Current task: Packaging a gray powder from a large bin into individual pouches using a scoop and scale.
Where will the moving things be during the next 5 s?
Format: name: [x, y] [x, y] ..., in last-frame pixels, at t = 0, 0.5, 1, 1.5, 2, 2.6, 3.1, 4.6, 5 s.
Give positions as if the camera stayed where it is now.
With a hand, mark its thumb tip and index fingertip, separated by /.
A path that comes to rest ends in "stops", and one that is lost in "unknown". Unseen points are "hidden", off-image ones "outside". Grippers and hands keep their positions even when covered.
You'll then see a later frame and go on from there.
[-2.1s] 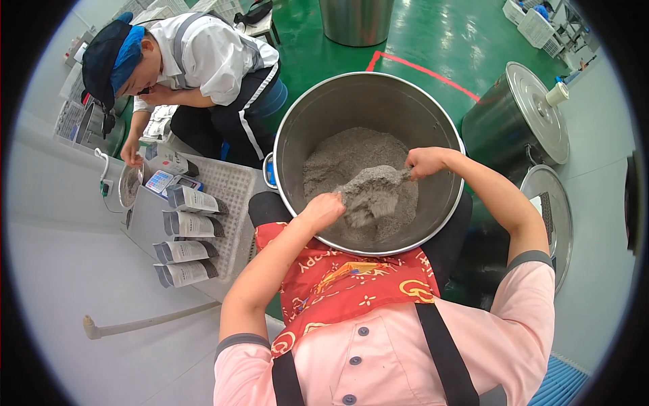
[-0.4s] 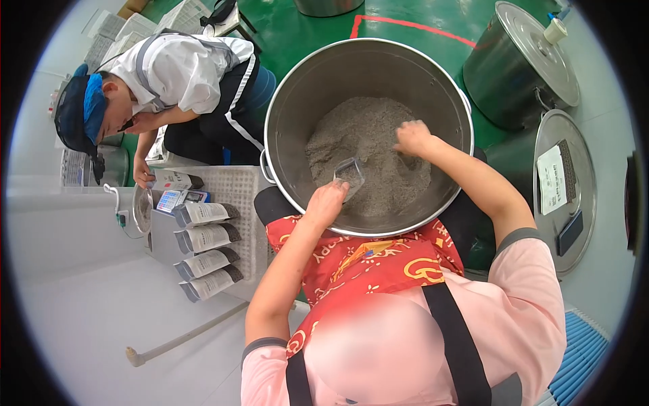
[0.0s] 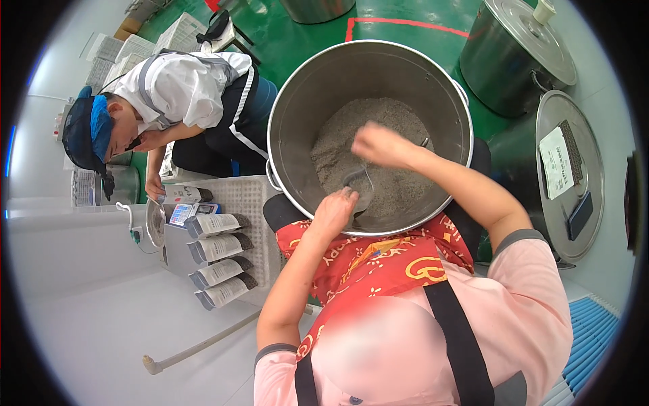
white and brown pouch: [357, 191] [360, 193] [326, 193] [219, 199] stops
left hand: [345, 204]/[351, 196] [344, 218]/[346, 212] [305, 227]/[304, 220] [201, 198]/[196, 205] [210, 200]/[206, 202] [375, 164]/[361, 149] [337, 164]/[327, 140] [427, 267]/[437, 210] [424, 292]/[443, 230]
right hand: [354, 154]/[362, 148] [349, 142]/[347, 166] [385, 204]/[392, 202] [387, 188]/[391, 185] [384, 184]/[389, 183] [394, 116]/[389, 106] [389, 211]/[375, 196] [412, 157]/[406, 148] [372, 181]/[365, 149]

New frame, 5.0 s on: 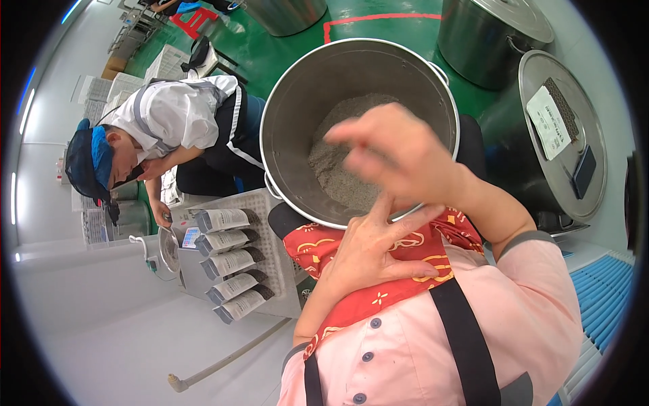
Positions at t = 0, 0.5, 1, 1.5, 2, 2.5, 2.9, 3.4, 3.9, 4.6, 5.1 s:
white and brown pouch: [552, 119] [552, 119] [552, 119] [552, 119] [552, 119] [551, 112] [546, 117] [329, 176] [338, 187] [317, 179] [322, 175]
left hand: [429, 272]/[436, 206] [412, 288]/[421, 220] [301, 308]/[325, 183] [335, 284]/[305, 208] [371, 202]/[363, 189] [367, 202]/[358, 192] [371, 200]/[362, 188] [329, 183]/[343, 176] [334, 183]/[342, 178] [324, 179]/[339, 171] [316, 174]/[331, 169]
right hand: [352, 166]/[340, 138] [328, 201]/[343, 190] [356, 167]/[346, 181] [384, 154]/[375, 140] [534, 117]/[546, 108] [540, 135]/[544, 136] [554, 114]/[556, 117] [343, 191]/[359, 184] [335, 195]/[350, 188] [335, 173]/[343, 194] [342, 167]/[345, 188]

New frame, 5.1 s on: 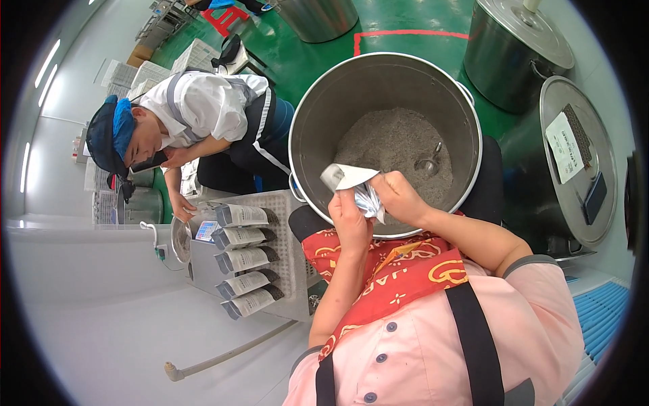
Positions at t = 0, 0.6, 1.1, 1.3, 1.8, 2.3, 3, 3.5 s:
white and brown pouch: [352, 183] [343, 167] [374, 158] [381, 163] [404, 208] [386, 204] [388, 190] [338, 178]
left hand: [345, 182]/[359, 178] [349, 186]/[346, 196] [409, 202]/[407, 202] [427, 212]/[422, 214] [331, 198]/[340, 192] [316, 200]/[319, 192] [367, 193]/[367, 174] [335, 194]/[334, 192]
right hand: [370, 177]/[370, 198] [387, 173]/[391, 171] [363, 157]/[353, 153] [372, 161]/[361, 158] [412, 205]/[399, 202] [420, 197]/[408, 196] [403, 186]/[403, 182] [396, 142]/[394, 134]

